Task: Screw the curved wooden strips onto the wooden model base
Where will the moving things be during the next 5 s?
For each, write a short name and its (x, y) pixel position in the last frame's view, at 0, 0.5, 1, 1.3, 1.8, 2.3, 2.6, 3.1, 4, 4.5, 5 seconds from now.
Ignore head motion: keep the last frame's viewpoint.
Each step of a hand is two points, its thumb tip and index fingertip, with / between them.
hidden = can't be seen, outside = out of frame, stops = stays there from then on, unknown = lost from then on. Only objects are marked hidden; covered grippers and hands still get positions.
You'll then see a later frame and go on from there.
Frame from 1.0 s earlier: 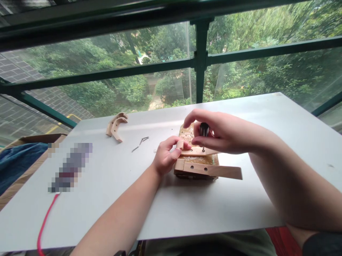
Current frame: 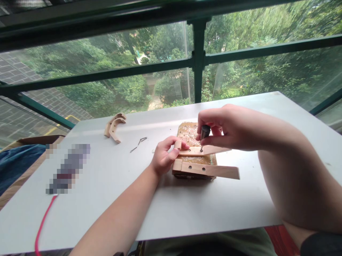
right hand: (204, 141)/(208, 137) (204, 137)/(207, 131) (195, 141)/(196, 143) (199, 142)/(196, 142) (203, 139)/(200, 138) (197, 141)/(208, 132) (197, 136)/(202, 133) (209, 137)/(198, 136) (201, 136)/(213, 129) (202, 138)/(205, 138) (206, 137)/(195, 135)

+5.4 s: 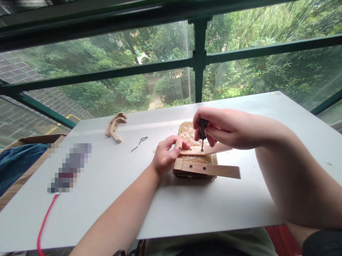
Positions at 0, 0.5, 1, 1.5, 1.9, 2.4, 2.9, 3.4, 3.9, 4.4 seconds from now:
small black-handled screwdriver: (203, 131) (204, 131) (207, 130) (203, 130) (206, 131) (206, 131) (210, 128) (205, 128) (206, 129) (208, 129)
right hand: (208, 133)/(199, 133) (207, 135)/(204, 134) (200, 137)/(216, 128) (197, 134)/(193, 130) (210, 137)/(200, 134) (208, 136)/(208, 132) (206, 133)/(210, 129) (199, 133)/(199, 135) (207, 135)/(203, 133) (201, 137)/(212, 128)

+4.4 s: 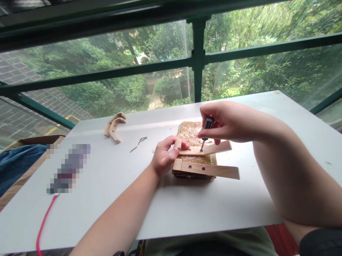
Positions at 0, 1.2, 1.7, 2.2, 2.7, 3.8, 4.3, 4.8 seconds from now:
small black-handled screwdriver: (207, 129) (199, 130) (202, 128) (204, 129) (202, 129) (206, 131) (201, 130) (203, 129)
right hand: (200, 137)/(211, 128) (185, 133)/(185, 134) (204, 131)/(200, 129) (196, 137)/(213, 128) (197, 133)/(195, 131) (199, 134)/(214, 128) (194, 135)/(196, 133) (205, 134)/(201, 130)

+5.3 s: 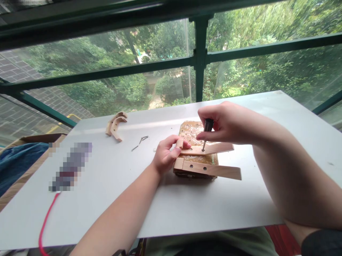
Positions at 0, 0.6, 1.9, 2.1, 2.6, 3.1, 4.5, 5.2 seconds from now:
small black-handled screwdriver: (207, 129) (204, 129) (205, 127) (204, 130) (204, 130) (206, 132) (206, 132) (205, 136)
right hand: (199, 137)/(214, 128) (197, 135)/(193, 132) (197, 128)/(195, 128) (195, 134)/(197, 134) (210, 133)/(199, 131) (201, 139)/(215, 132) (199, 140)/(214, 134) (212, 137)/(200, 139)

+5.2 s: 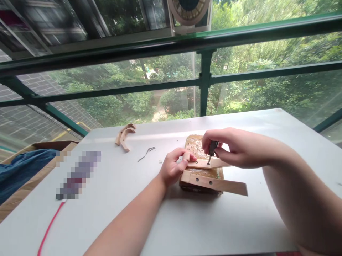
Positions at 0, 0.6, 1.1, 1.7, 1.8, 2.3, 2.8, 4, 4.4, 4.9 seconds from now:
small black-handled screwdriver: (212, 150) (214, 147) (215, 143) (212, 145) (211, 145) (212, 144) (213, 144) (211, 145) (216, 147) (213, 145)
right hand: (218, 152)/(207, 153) (212, 153)/(220, 150) (207, 146)/(219, 145) (206, 147)/(217, 148) (205, 149)/(217, 150) (204, 146)/(214, 149) (204, 143)/(216, 148) (209, 148)/(201, 149) (219, 146)/(208, 146) (207, 149)/(217, 151)

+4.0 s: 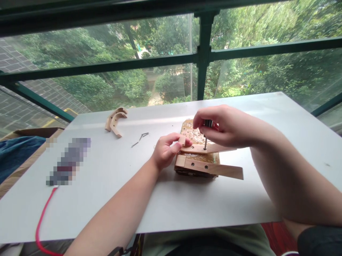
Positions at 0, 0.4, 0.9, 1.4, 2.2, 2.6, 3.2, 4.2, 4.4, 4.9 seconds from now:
left hand: (184, 143)/(189, 144) (184, 144)/(188, 145) (184, 147)/(185, 149) (184, 148)/(185, 149) (184, 148)/(186, 148) (184, 148)/(186, 148) (184, 148)/(186, 147) (184, 149)/(184, 149) (184, 148)/(186, 148) (184, 147)/(187, 147)
right hand: (205, 131)/(197, 132) (216, 129)/(205, 130) (203, 132)/(213, 134) (199, 130)/(220, 134) (214, 141)/(203, 141) (210, 133)/(211, 133) (204, 130)/(207, 126) (207, 137)/(210, 136) (205, 139)/(220, 133) (197, 137)/(197, 136)

